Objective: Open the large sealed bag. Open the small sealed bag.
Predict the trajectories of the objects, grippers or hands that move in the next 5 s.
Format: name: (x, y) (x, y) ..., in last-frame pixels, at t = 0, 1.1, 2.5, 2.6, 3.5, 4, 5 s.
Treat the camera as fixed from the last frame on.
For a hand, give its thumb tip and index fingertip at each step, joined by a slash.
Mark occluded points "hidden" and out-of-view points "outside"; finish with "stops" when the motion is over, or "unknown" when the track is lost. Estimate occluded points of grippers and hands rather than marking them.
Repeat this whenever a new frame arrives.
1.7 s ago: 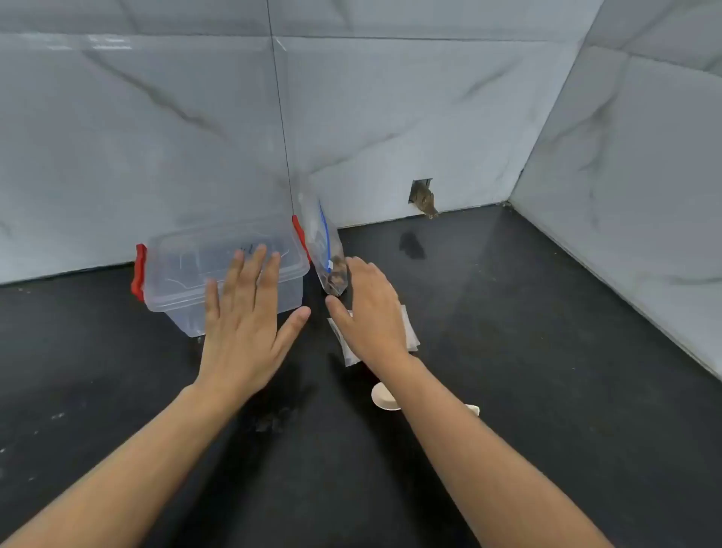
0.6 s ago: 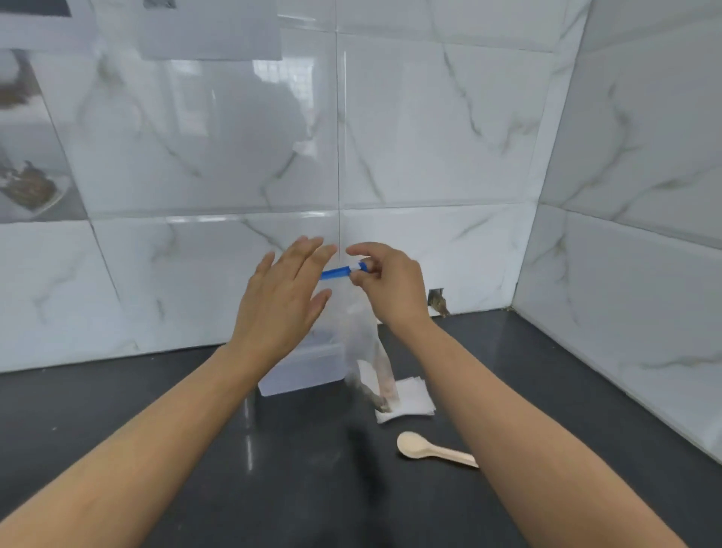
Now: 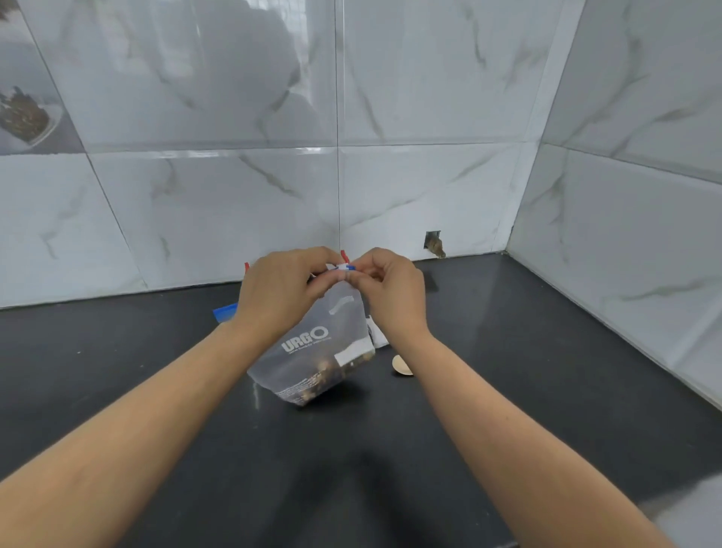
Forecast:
large clear bag with blue zipper: (312, 345) (330, 318) (337, 358) (333, 364) (326, 366) (321, 369) (321, 378)
left hand: (346, 264)/(343, 256) (276, 297)/(280, 295) (340, 333)/(335, 327) (336, 338)/(334, 330) (314, 371)/(305, 330) (302, 366)/(305, 338) (303, 374)/(328, 359)
right hand: (341, 267)/(347, 274) (389, 262)/(394, 260) (355, 349)/(344, 344) (347, 361)/(345, 350) (333, 373)/(331, 356) (340, 367)/(332, 361) (340, 366)/(329, 363)

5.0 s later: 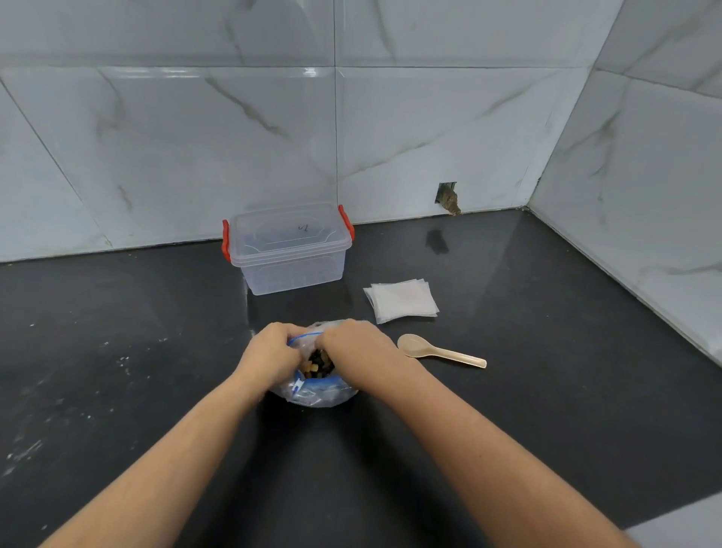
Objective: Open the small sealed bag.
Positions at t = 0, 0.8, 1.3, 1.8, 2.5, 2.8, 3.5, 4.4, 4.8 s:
large clear bag with blue zipper: (315, 366) (333, 364) (340, 380) stops
small clear zip bag: (402, 299) (402, 299) (402, 299) (405, 302) (405, 321) (388, 293) (364, 282) (337, 311) (321, 319)
left hand: (294, 358)/(323, 341) (322, 326)/(333, 311) (357, 323)/(359, 316) (360, 311)/(372, 307) (381, 311)/(394, 304) (369, 310)/(378, 305) (367, 293)/(372, 298) (337, 313)/(351, 293) (353, 325)/(348, 257)
right hand: (338, 352)/(324, 345) (413, 309)/(398, 285) (408, 306)/(397, 308) (425, 324)/(419, 332) (411, 283)/(402, 276) (369, 310)/(377, 302) (381, 300)/(371, 304) (363, 299)/(350, 289) (327, 301)/(335, 318)

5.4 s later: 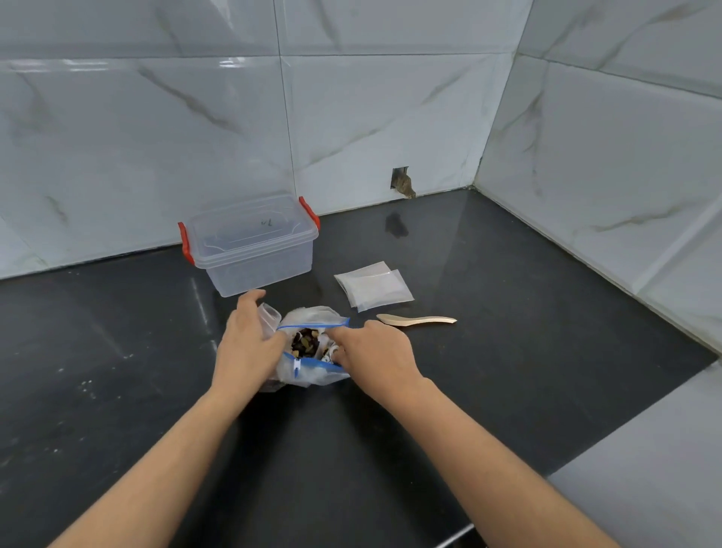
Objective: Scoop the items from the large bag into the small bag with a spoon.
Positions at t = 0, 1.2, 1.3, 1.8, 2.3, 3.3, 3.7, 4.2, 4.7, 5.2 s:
large clear bag with blue zipper: (309, 348) (326, 360) (326, 359) (323, 360) (337, 359) (327, 367) (327, 372) stops
small clear zip bag: (269, 321) (292, 340) (292, 340) (284, 339) (290, 332) (291, 337) (299, 343) (288, 350) (286, 341) (282, 347)
wooden spoon: (415, 321) (415, 321) (415, 321) (415, 321) (398, 326) (343, 360) (339, 364) (328, 364) (329, 362) (342, 343)
left hand: (284, 331)/(262, 288) (309, 357)/(290, 309) (309, 357)/(290, 309) (301, 346)/(290, 311) (324, 351)/(283, 292) (316, 365)/(302, 311) (321, 366)/(319, 330) (303, 379)/(307, 326) (302, 363)/(298, 313) (317, 364)/(284, 304)
right hand: (334, 343)/(327, 322) (363, 345)/(360, 344) (362, 349)/(361, 347) (341, 327)/(322, 325) (412, 324)/(415, 322) (353, 355)/(356, 357) (351, 358)/(354, 360) (344, 353)/(344, 354) (339, 354)/(344, 357) (358, 341)/(375, 348)

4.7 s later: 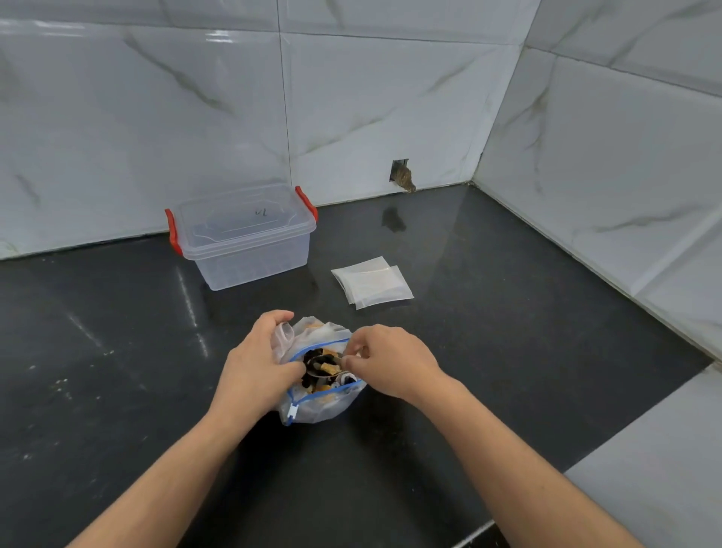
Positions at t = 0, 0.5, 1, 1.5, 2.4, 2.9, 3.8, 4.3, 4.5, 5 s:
large clear bag with blue zipper: (318, 371) (322, 376) (315, 407) (311, 374) (305, 381) (303, 375) (309, 377) (320, 395) (320, 395) (305, 377)
small clear zip bag: (282, 340) (279, 347) (287, 348) (264, 351) (262, 348) (260, 350) (265, 349) (280, 358) (277, 360) (264, 361)
wooden spoon: (335, 368) (358, 349) (353, 356) (348, 364) (332, 378) (329, 366) (333, 370) (311, 345) (319, 354) (337, 371)
left hand: (298, 364)/(295, 310) (315, 365)/(282, 302) (311, 354)/(294, 316) (297, 370)/(263, 327) (292, 375)/(270, 321) (290, 375)/(270, 324) (296, 380)/(285, 330) (322, 375)/(291, 317) (317, 367)/(291, 316) (290, 381)/(263, 334)
right hand: (338, 355)/(343, 357) (361, 342)/(379, 351) (301, 325)/(284, 326) (370, 342)/(362, 348) (341, 370)/(340, 384) (338, 355)/(335, 368) (347, 361)/(344, 375) (332, 330)/(323, 342) (309, 357)/(291, 348) (366, 348)/(364, 359)

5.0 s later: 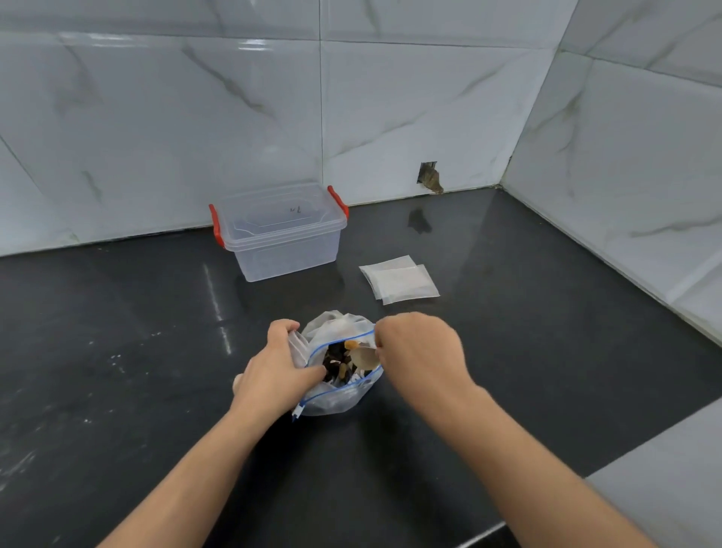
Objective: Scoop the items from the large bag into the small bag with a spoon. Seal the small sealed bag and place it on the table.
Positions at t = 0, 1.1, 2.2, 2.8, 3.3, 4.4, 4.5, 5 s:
large clear bag with blue zipper: (336, 364) (343, 366) (343, 367) (349, 380) stops
small clear zip bag: (298, 347) (311, 343) (294, 338) (318, 341) (280, 327) (372, 291) (387, 292) (407, 285)
wooden spoon: (369, 357) (359, 357) (377, 361) (327, 343) (389, 346) (395, 383) stops
left hand: (322, 367)/(297, 322) (329, 350)/(323, 328) (329, 356)/(311, 304) (353, 358)/(328, 289) (316, 319)/(311, 297) (381, 259)/(373, 268) (395, 262)/(389, 262) (414, 250)/(401, 243)
right hand: (396, 338)/(394, 348) (370, 340)/(368, 345) (385, 355)/(388, 365) (337, 333)/(333, 330) (402, 338)/(407, 350) (398, 274)/(389, 264) (400, 269)/(392, 254) (424, 297)/(413, 299)

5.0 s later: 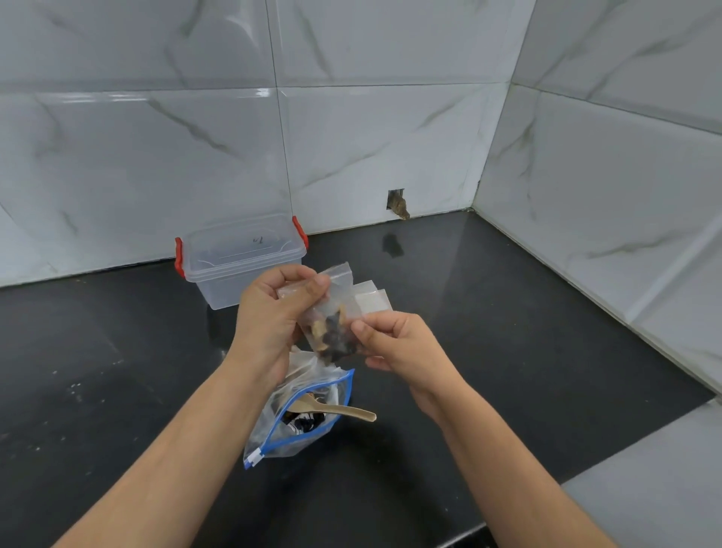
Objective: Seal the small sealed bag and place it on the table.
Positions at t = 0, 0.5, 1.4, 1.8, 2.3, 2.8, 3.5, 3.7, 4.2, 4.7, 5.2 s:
small clear zip bag: (328, 315) (362, 314) (350, 297) (350, 294) (350, 296) (349, 304) (333, 295) (322, 293) (241, 293) stops
left hand: (330, 282)/(320, 276) (356, 291)/(350, 264) (347, 283)/(339, 255) (334, 283)/(328, 263) (331, 281)/(327, 258) (337, 286)/(333, 261) (317, 277)/(299, 272) (305, 278)/(285, 269) (224, 274)/(207, 272) (213, 285)/(203, 282) (236, 303)/(236, 296)
right hand: (349, 326)/(337, 328) (373, 283)/(364, 287) (355, 277)/(352, 281) (358, 273)/(355, 280) (355, 278)/(349, 283) (337, 287)/(341, 292) (353, 276)/(349, 281) (345, 272)/(342, 273) (262, 273)/(260, 273) (254, 274)/(254, 273) (348, 303)/(357, 285)

